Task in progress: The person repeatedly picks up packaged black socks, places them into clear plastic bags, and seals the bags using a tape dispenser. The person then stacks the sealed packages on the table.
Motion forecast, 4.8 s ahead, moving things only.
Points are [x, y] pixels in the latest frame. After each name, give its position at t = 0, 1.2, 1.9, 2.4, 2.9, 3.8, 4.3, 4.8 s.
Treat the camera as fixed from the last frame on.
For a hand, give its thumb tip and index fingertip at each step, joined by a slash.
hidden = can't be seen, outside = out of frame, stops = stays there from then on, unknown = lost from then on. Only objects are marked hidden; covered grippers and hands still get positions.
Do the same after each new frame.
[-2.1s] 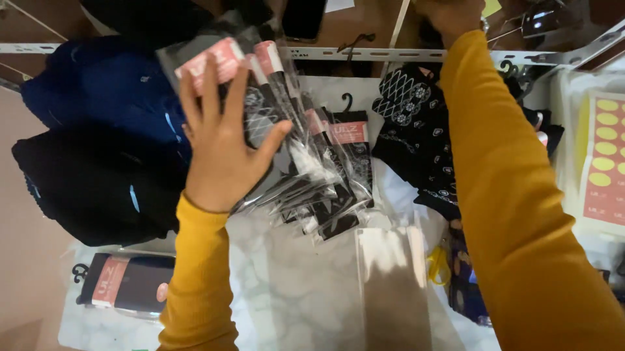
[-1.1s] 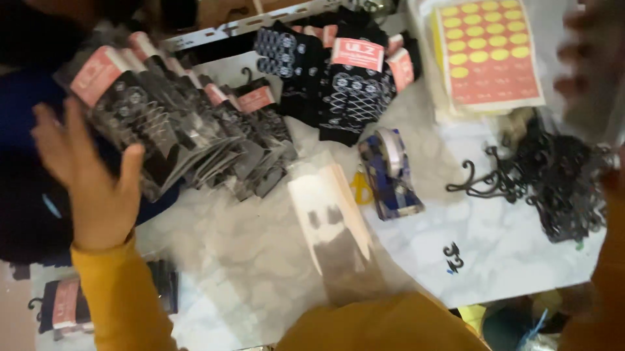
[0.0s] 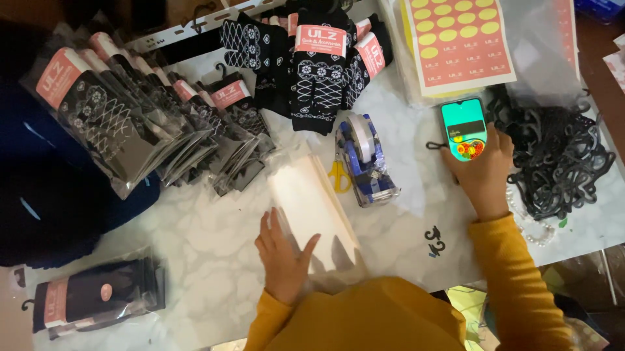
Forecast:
black smartphone: [465, 131] [439, 151] stops
black patterned sock pair with pink label: [318, 76] [310, 81] [378, 199] [421, 240] [370, 234] [347, 230] [357, 234] [345, 239]
clear plastic bag: [311, 214] [301, 209] [295, 223] [283, 173] [294, 148] [341, 220] [290, 139] [286, 175]
left hand: [317, 237]/[274, 211] [282, 237]/[271, 235] [286, 237]/[293, 248] [260, 170]/[253, 169] [256, 186]/[304, 150] [316, 214]/[339, 206] [344, 280]/[322, 206] [310, 240]/[329, 203]
right hand: [446, 153]/[488, 125] [298, 64]/[327, 61] [385, 175]/[367, 172] [434, 227]/[444, 225] [374, 207]/[381, 159] [378, 255]/[388, 257] [362, 241]/[363, 241] [377, 274]/[369, 259]

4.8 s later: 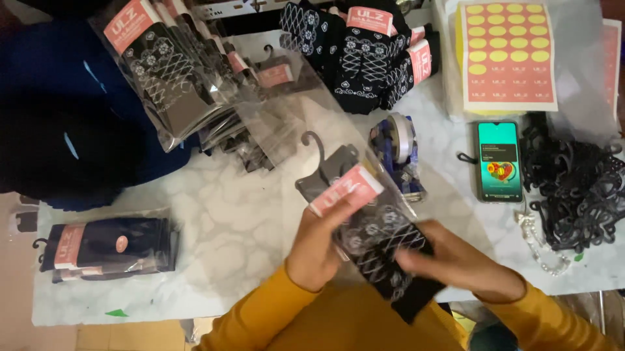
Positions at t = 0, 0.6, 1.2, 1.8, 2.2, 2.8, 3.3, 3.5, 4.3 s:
black patterned sock pair with pink label: [371, 232] [356, 224] [367, 244] [362, 185] [359, 234] [367, 235] [350, 229] [352, 226] [124, 46]
clear plastic bag: [322, 161] [358, 232] [367, 244] [362, 211] [359, 222] [367, 229] [351, 224] [352, 220] [127, 50]
left hand: [342, 225]/[366, 192] [334, 185]/[347, 184] [382, 221]/[384, 177] [357, 239]/[372, 219] [365, 193]/[360, 182] [346, 220]/[331, 222] [331, 198]/[326, 192] [329, 197]/[326, 192] [154, 129]/[153, 92]
right hand: [401, 269]/[390, 255] [406, 301]/[388, 282] [417, 178]/[423, 168] [419, 149]/[386, 114] [360, 236]/[355, 212] [399, 192]/[383, 209] [412, 206]/[412, 205] [416, 211]/[415, 211] [386, 193]/[404, 196]

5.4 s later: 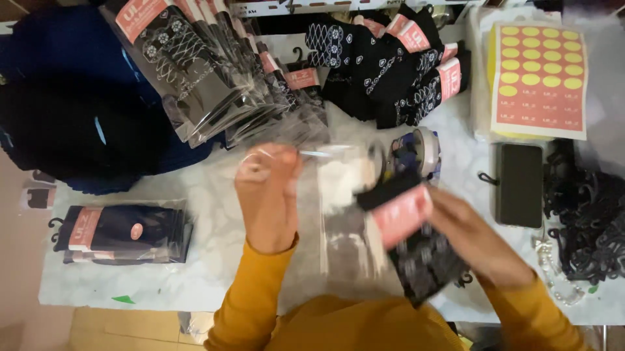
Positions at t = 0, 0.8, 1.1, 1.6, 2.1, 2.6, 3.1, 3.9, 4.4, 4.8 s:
black patterned sock pair with pink label: [412, 239] [413, 246] [396, 254] [434, 291] [391, 242] [413, 256] [403, 254] [373, 264] [360, 249] [365, 249]
clear plastic bag: [298, 156] [394, 151] [370, 179] [424, 244] [397, 219] [422, 244] [402, 260] [373, 257] [358, 242] [364, 241]
left hand: [289, 162]/[292, 158] [394, 202]/[406, 178] [388, 209]/[386, 185] [386, 213]/[398, 219] [412, 219]/[417, 197] [420, 275]/[418, 244] [349, 236]/[388, 247] [353, 228]/[361, 231] [349, 210]/[337, 202] [355, 218]/[351, 207]
right hand: [424, 201]/[411, 195] [427, 228]/[443, 180] [398, 260]/[421, 268] [472, 286]/[470, 277] [513, 216]/[507, 147] [501, 176]/[507, 205] [421, 240]/[423, 232] [410, 215]/[397, 217] [429, 209]/[430, 208] [411, 240]/[412, 226]

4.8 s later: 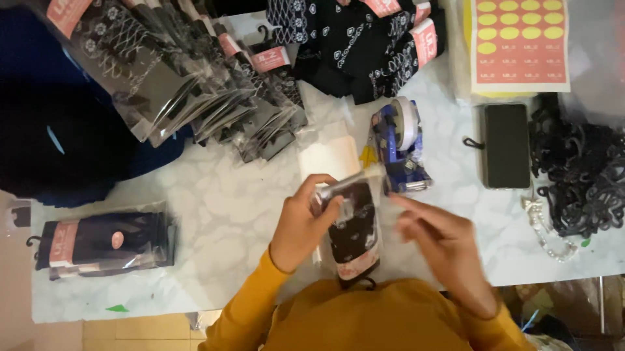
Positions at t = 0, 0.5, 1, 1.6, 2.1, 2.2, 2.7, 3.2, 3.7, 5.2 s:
black patterned sock pair with pink label: [353, 232] [241, 229] [228, 213] stops
clear plastic bag: [353, 224] [245, 233] [232, 215] stops
black patterned sock pair with pink label: [318, 25] [318, 25] [318, 25] [318, 25] [309, 4] [320, 4] [502, 153] [446, 238] [407, 225] [368, 217]
clear plastic bag: hidden [337, 192] [334, 192] [333, 192] [339, 205] [333, 191] [321, 198] [323, 179] [335, 161] [371, 225]
left hand: [339, 202]/[335, 191] [260, 284]/[257, 260] [344, 226]/[329, 202] [329, 241]/[302, 204] [332, 239]/[319, 216] [325, 238]/[303, 211] [309, 236]/[282, 219] [304, 180]/[287, 168] [305, 155]/[307, 157] [343, 180]/[355, 172]

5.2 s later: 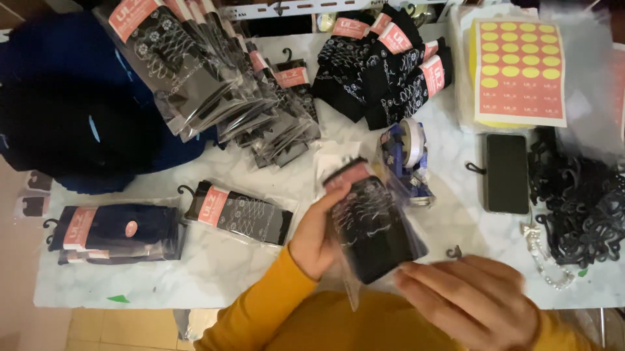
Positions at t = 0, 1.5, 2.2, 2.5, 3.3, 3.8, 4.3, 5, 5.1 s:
black patterned sock pair with pink label: [369, 222] [393, 224] [384, 242] [380, 238] [380, 243] [246, 193] stops
clear plastic bag: [371, 229] [396, 228] [385, 234] [384, 230] [381, 234] [248, 195] stops
black patterned sock pair with pink label: [412, 95] [412, 95] [412, 95] [412, 95] [412, 95] [412, 95] [428, 78] hidden hidden
left hand: [349, 186]/[360, 181] [351, 213]/[383, 219] [363, 200]/[383, 191] [359, 212]/[335, 212] [367, 221]/[355, 213] [280, 249]/[280, 240] [339, 244]/[319, 215] [329, 229]/[316, 238] [331, 224]/[327, 234]
right hand: [407, 280]/[401, 273] [407, 218]/[405, 181] [408, 199]/[397, 193] [436, 198]/[424, 213] [385, 232]/[408, 212] [437, 103]/[442, 95] [448, 75]/[466, 51] [604, 221]/[602, 239] [599, 235]/[598, 251]

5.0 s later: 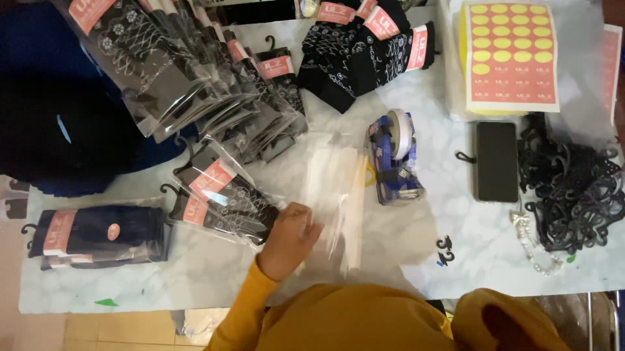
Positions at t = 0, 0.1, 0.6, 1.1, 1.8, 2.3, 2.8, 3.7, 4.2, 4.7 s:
black patterned sock pair with pink label: hidden hidden hidden [401, 214] [405, 251] [395, 256] [365, 232] [343, 246] [351, 259] [398, 172]
clear plastic bag: [327, 205] [324, 208] [314, 146] [317, 134] [305, 148] [366, 195] [347, 159] [343, 236] [354, 254] [390, 194]
left hand: [320, 225]/[307, 235] [321, 221]/[318, 231] [316, 156]/[303, 152] [305, 129]/[301, 132] [293, 146]/[325, 139] [347, 197]/[362, 212] [357, 214]/[372, 199] [338, 180]/[342, 168] [381, 227]/[378, 207] [365, 282]/[362, 265]
right hand: [593, 213]/[592, 230] [589, 226]/[587, 242] [509, 241]/[505, 252] [403, 217]/[446, 183] [413, 230]/[435, 175] [393, 235]/[413, 176] [378, 241]/[372, 237] [508, 284]/[486, 245] [416, 200]/[406, 195] [486, 150]/[416, 141]

